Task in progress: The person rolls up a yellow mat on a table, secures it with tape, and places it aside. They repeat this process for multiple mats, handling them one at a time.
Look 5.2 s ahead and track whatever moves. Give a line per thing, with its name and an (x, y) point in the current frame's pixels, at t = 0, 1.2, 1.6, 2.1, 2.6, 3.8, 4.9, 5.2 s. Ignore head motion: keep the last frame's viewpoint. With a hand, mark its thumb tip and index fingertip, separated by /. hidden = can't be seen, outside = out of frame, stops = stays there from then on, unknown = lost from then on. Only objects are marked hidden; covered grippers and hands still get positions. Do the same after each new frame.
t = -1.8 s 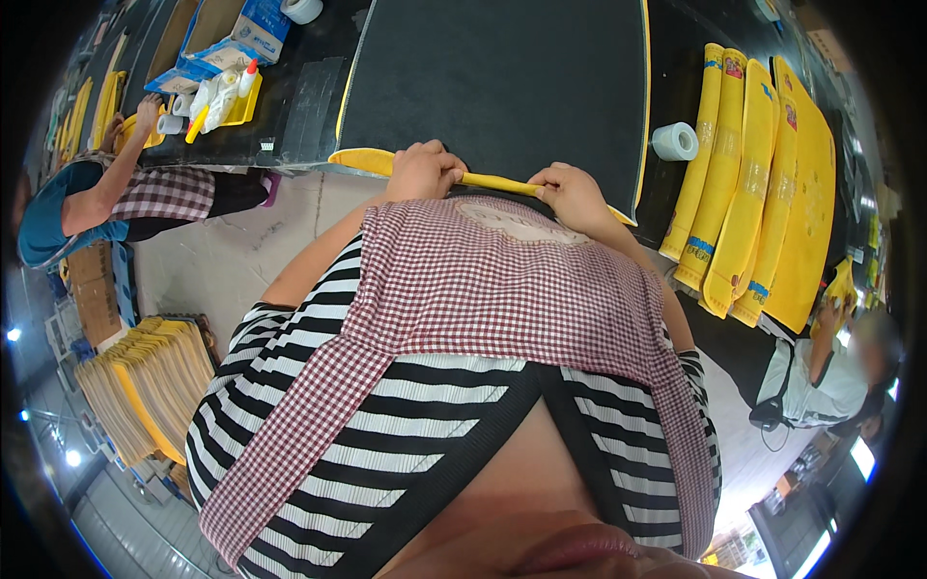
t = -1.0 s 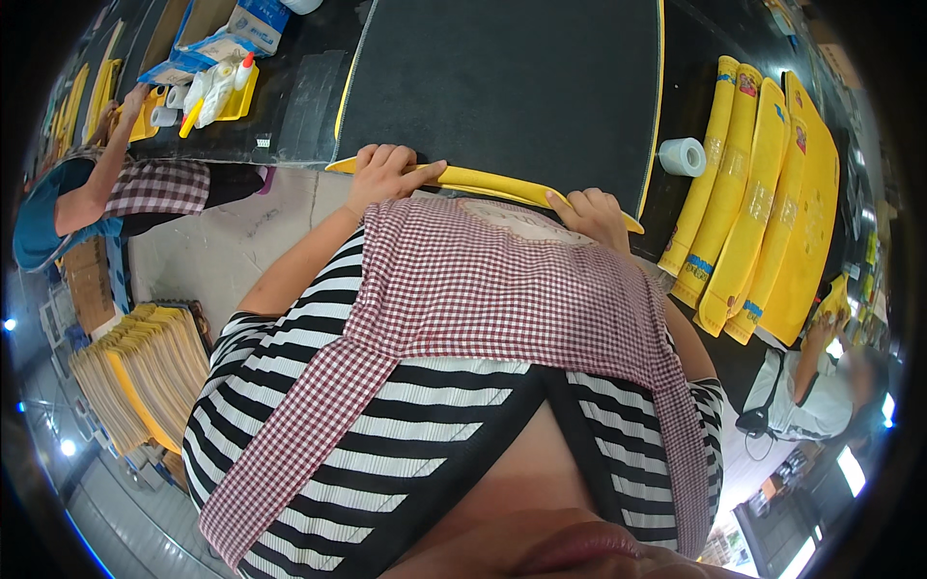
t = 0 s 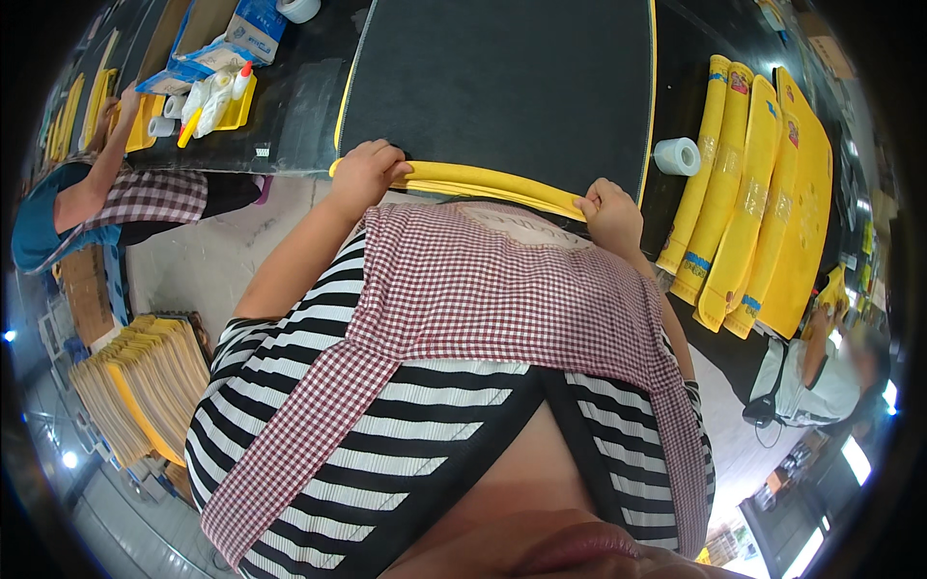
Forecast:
yellow mat with black backing: (500, 94) (499, 85) (505, 73) (516, 10) (511, 12) (501, 96) (541, 20) (510, 128)
left hand: (416, 169)/(398, 157) (393, 163)/(392, 149) (395, 158)/(399, 137) (473, 38)/(465, 7) (483, 87)/(470, 39) (472, 148)/(473, 112) (517, 34)/(525, 8) (481, 143)/(495, 103)
right hand: (578, 202)/(593, 203) (600, 203)/(597, 189) (594, 203)/(596, 179) (615, 76)/(620, 49) (574, 111)/(599, 71) (548, 180)/(567, 150) (562, 50)/(572, 16) (541, 157)/(550, 111)

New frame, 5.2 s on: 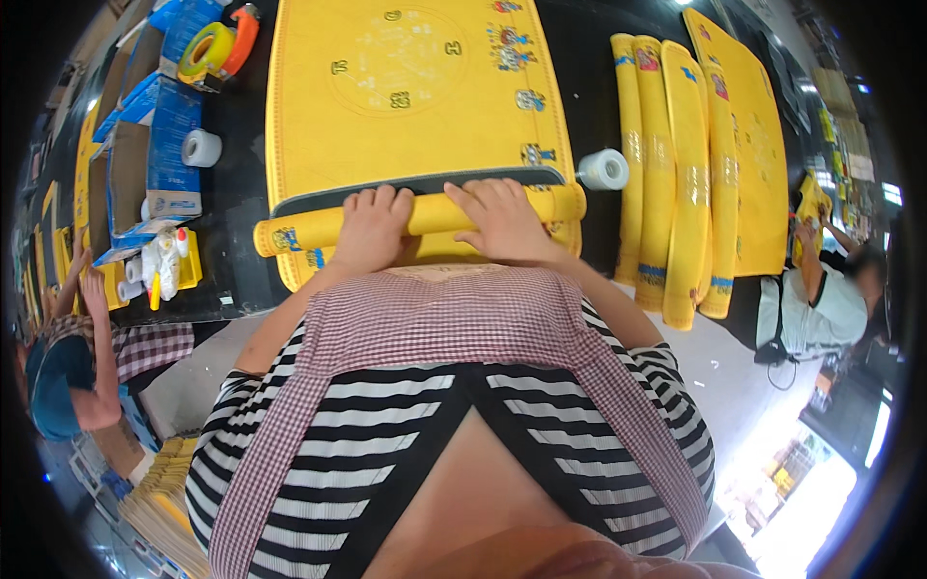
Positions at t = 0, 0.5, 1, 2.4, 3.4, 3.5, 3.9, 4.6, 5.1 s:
yellow mat with black backing: (430, 211) (425, 212) (420, 214) (443, 208) (425, 213) (419, 215) (418, 211) (415, 211) (419, 227)
roll of clear tape: (603, 171) (602, 166) (466, 189) (451, 205) (459, 216) (449, 210) (448, 207) (445, 212) (442, 277)
left hand: (409, 234)/(407, 193) (418, 234)/(415, 193) (432, 242)/(415, 185) (444, 204)/(445, 198) (465, 201)/(464, 194) (456, 197)/(456, 192) (448, 192)/(450, 185) (447, 190)/(446, 183) (430, 176)/(426, 161)
right hand: (468, 227)/(461, 181) (620, 151)/(609, 137) (454, 179)/(439, 161) (435, 191)/(443, 177) (445, 195)/(440, 171) (443, 191)/(441, 170) (444, 187)/(446, 171) (443, 189)/(440, 155) (439, 256)/(445, 186)

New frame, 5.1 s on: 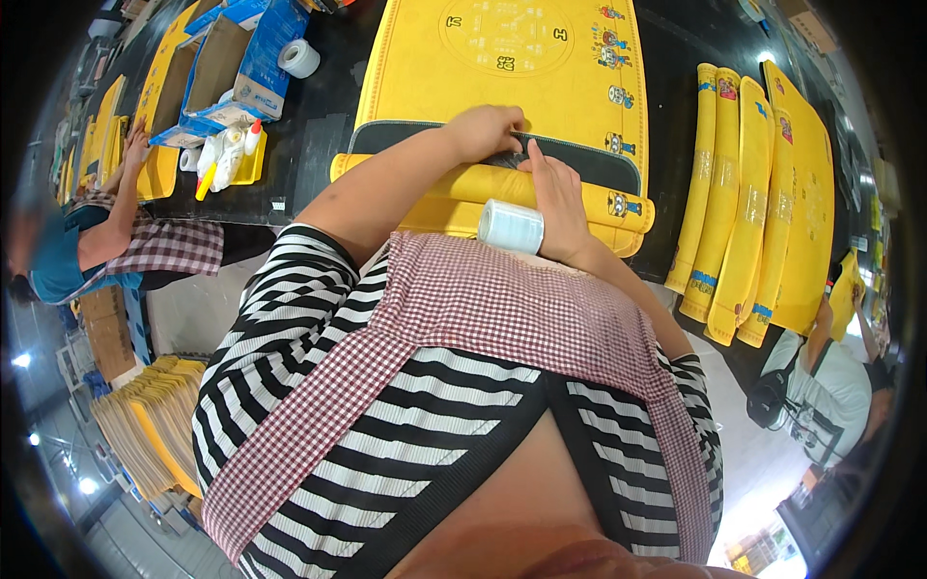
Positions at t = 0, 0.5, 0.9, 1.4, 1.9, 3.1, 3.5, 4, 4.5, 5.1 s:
yellow mat with black backing: (495, 181) (491, 163) (497, 140) (501, 79) (505, 76) (507, 13) (586, 57) (798, 181) (781, 204) (781, 204)
roll of clear tape: (511, 227) (509, 170) (514, 179) (516, 85) (530, 109) (507, 44) (604, 126) (787, 249) (674, 212) (677, 191)
left hand: (516, 141)/(514, 126) (479, 194)/(483, 157) (486, 165)/(490, 122) (493, 98)/(499, 65) (497, 108)/(497, 74) (500, 33)/(492, 10) (590, 60)/(565, 61) (491, 200)/(505, 177) (454, 232)/(464, 216) (451, 188)/(457, 178)
right hand: (511, 210)/(533, 144) (519, 166)/(519, 114) (512, 170)/(512, 120) (511, 89)/(510, 70) (521, 110)/(519, 84) (508, 57)/(501, 40) (593, 116)/(585, 99) (780, 238)/(780, 226) (694, 208)/(686, 195) (647, 198)/(653, 210)

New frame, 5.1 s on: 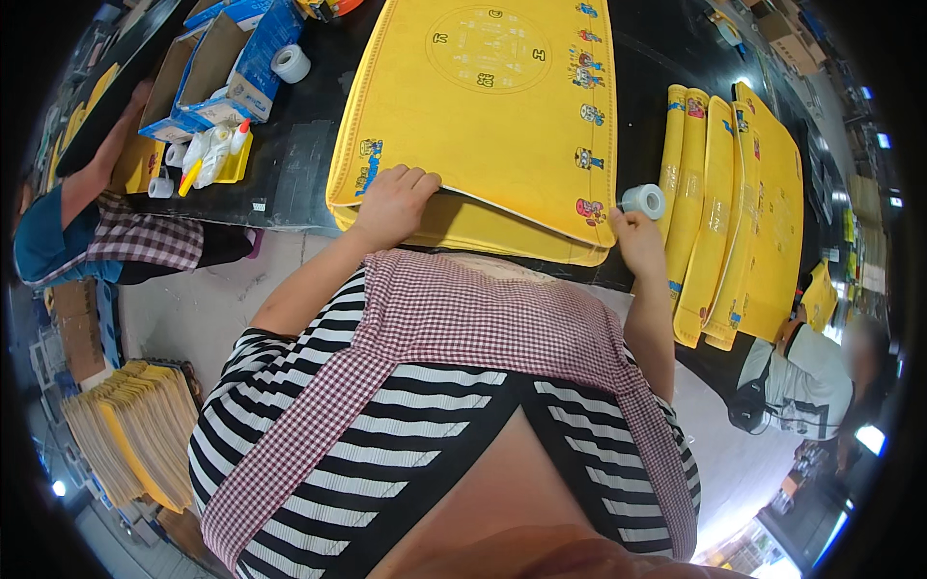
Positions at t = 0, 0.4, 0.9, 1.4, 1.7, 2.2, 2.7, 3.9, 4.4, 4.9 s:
yellow mat with black backing: (485, 84) (481, 84) (487, 82) (555, 39) (534, 36) (483, 65) (482, 85) (477, 98) (473, 130) (473, 133)
left hand: (425, 196)/(431, 187) (350, 202)/(352, 182) (341, 144)/(355, 140) unknown
right hand: (612, 210)/(619, 222) (596, 221)/(591, 212) (646, 179)/(630, 166) unknown

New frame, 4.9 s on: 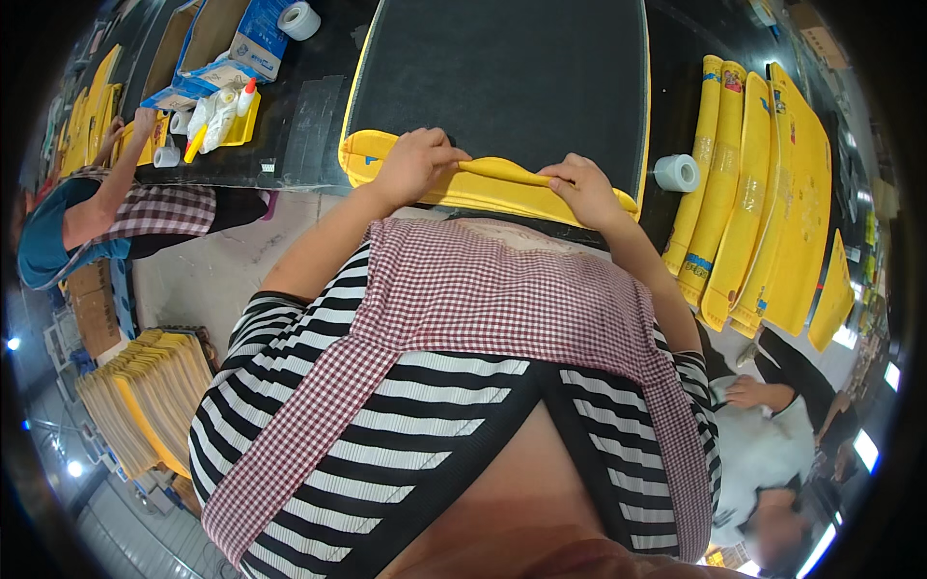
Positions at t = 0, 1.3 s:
left hand: (454, 166)/(465, 154) (422, 150)/(428, 137)
right hand: (551, 182)/(543, 173) (587, 190)/(562, 166)

